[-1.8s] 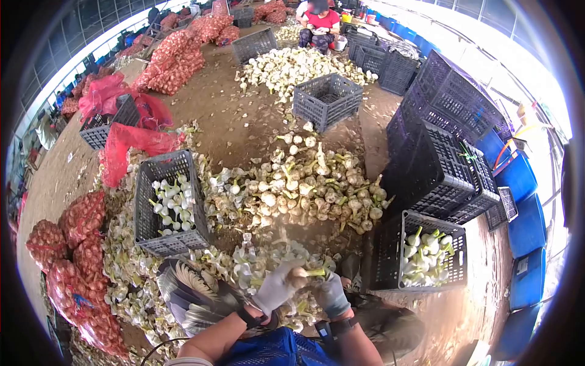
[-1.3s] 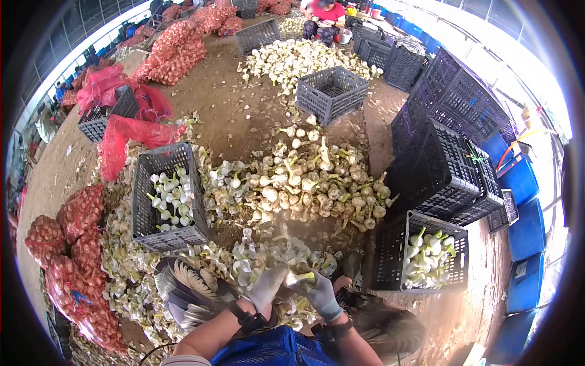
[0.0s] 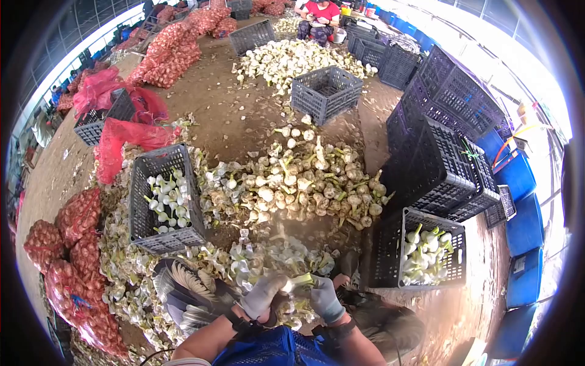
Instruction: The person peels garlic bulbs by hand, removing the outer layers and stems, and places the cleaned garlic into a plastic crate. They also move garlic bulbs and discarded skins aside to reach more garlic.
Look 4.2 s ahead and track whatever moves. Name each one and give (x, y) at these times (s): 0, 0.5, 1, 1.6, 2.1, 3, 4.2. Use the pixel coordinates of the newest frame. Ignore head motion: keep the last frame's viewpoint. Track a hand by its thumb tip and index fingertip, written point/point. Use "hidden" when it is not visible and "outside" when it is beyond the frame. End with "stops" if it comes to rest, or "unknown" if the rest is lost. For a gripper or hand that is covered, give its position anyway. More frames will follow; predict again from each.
garlic bulb with green stem: (289, 285) (291, 278) (299, 286) (288, 278) (300, 275) (142, 170) hidden
left hand: (285, 283)/(287, 285) (288, 283)/(291, 274) (293, 271)/(298, 275) (278, 269)/(274, 267) (285, 281)/(284, 275) (151, 185)/(154, 186) (265, 228)/(255, 221)
right hand: (299, 290)/(295, 283) (305, 278)/(306, 264) (313, 282)/(306, 273) (317, 277)/(301, 262) (307, 280)/(312, 255) (315, 277)/(315, 271) (315, 277)/(312, 271)

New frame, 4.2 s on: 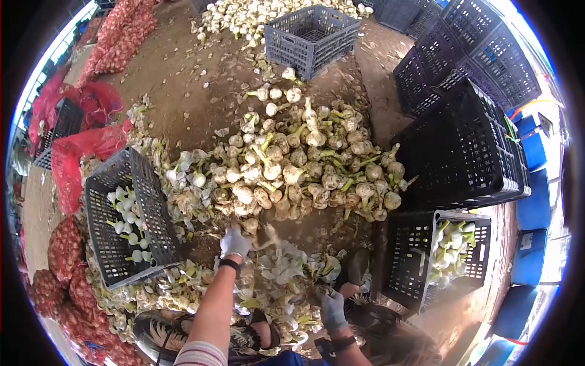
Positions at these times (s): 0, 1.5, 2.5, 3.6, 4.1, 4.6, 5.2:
left hand: (249, 236)/(236, 226) (316, 357)/(309, 338) (304, 353)/(306, 337) (295, 347)/(306, 350) (310, 356)/(302, 328) (298, 347)/(296, 331) (305, 354)/(299, 338)
right hand: (318, 295)/(315, 288) (324, 345)/(320, 338) (315, 346)/(311, 338) (321, 348)/(310, 345) (317, 339)/(313, 329) (314, 342)/(306, 335) (313, 337)/(310, 331)

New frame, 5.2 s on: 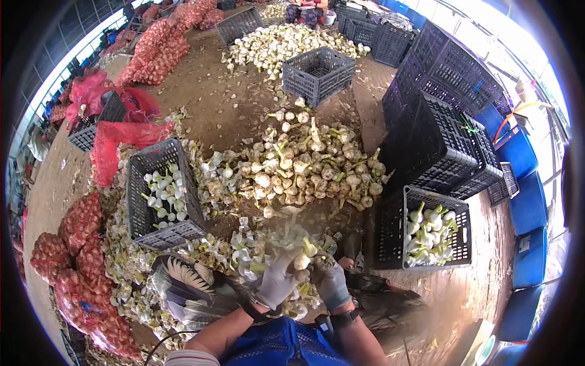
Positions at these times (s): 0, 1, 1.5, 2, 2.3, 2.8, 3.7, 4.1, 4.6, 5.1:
small garlic bulb with short stem: (302, 260) (311, 263) (311, 255) (313, 248) (289, 247) (169, 181) hidden hidden hidden hidden
garlic bulb with thin green stem: (268, 212) (268, 212) (268, 212) (268, 212) (268, 212) (268, 212) (275, 244) (282, 256) stops
left hand: (305, 269)/(301, 249) (303, 271)/(301, 269) (292, 262)/(285, 266) (286, 271)/(288, 276) (284, 272)/(278, 254) (185, 204)/(197, 201) (272, 247)/(267, 230) (283, 261)/(278, 245) (287, 264)/(280, 247) (290, 264)/(284, 244)
right hand: (312, 270)/(309, 264) (326, 257)/(315, 254) (325, 256)/(323, 250) (325, 253)/(314, 248) (311, 250)/(302, 246) (276, 220)/(276, 207) (289, 228)/(286, 226) (291, 251)/(289, 251) (298, 253)/(295, 248) (301, 256)/(296, 254)

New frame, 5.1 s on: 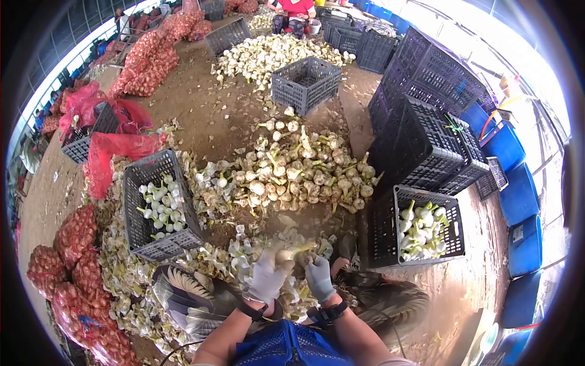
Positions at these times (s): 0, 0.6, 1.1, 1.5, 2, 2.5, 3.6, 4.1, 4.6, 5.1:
garlic bulb with thin green stem: (285, 258) (289, 256) (288, 259) (290, 280) (297, 263) (304, 257) hidden hidden hidden hidden
left hand: (292, 264)/(285, 245) (293, 262)/(290, 243) (280, 252)/(284, 251) (294, 274)/(297, 267) (283, 253)/(288, 254) (287, 264)/(277, 258) (280, 270)/(275, 257) (244, 260)/(245, 251) (267, 251)/(266, 244) (265, 227)/(261, 227)
right hand: (301, 257)/(296, 255) (306, 255)/(299, 256) (298, 265)/(295, 256) (306, 266)/(301, 254) (304, 263)/(300, 258) (315, 252)/(313, 249) (309, 254)/(312, 250) (167, 202)/(164, 199) (300, 191)/(303, 182) (281, 205)/(277, 194)

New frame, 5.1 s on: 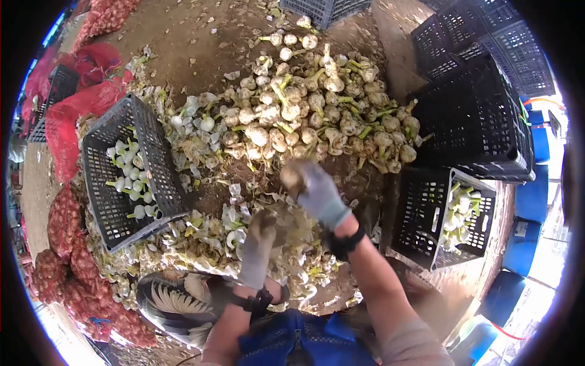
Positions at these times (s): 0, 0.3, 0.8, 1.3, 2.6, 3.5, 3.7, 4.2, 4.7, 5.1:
large garlic bulb with thick stem: (292, 176) (268, 240) (283, 270) (300, 311) (302, 302) (336, 261) (313, 272) (335, 286) (416, 237) hidden
piece of white garlic skin: hidden hidden hidden hidden hidden (213, 232) (269, 193) stops
left hand: (270, 226)/(263, 210) (272, 250)/(261, 227) (291, 287)/(275, 257) (297, 301)/(307, 297) (298, 286)/(312, 299) (220, 292)/(226, 274) (299, 292)/(293, 284) (317, 299)/(327, 290) (285, 256)/(288, 250) (289, 238)/(282, 228)
right hand: (295, 184)/(290, 166) (286, 244)/(286, 219) (310, 264)/(306, 247) (313, 279)/(306, 268) (317, 280)/(309, 264) (350, 256)/(345, 249) (339, 265)/(331, 264) (355, 267)/(334, 264) (439, 245)/(430, 233) (316, 158)/(321, 141)

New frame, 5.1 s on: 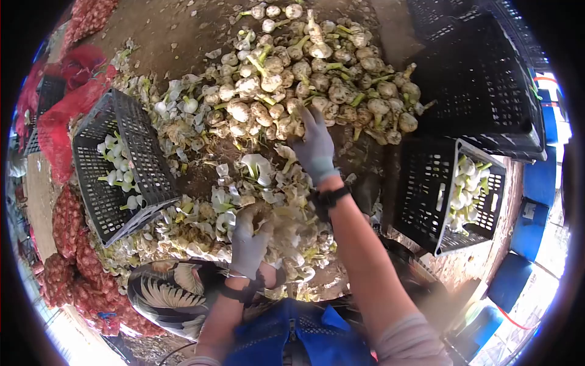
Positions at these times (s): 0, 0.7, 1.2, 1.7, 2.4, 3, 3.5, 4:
garlic bulb with long green stem: (297, 126) (257, 232) (264, 265) (268, 285) (277, 272) (295, 258) (290, 267) (320, 245)
left hand: (273, 220)/(265, 209) (263, 245)/(247, 221) (274, 280)/(260, 259) (252, 275)/(271, 274) (260, 267)/(276, 255) (258, 273)/(258, 263) (269, 271)/(270, 256) (268, 288)/(263, 281)
right hand: (299, 130)/(304, 110) (284, 220)/(282, 214) (294, 267)/(283, 248) (298, 277)/(282, 267) (308, 266)/(308, 245) (316, 260)/(315, 253) (308, 268)/(309, 260) (341, 239)/(333, 234)

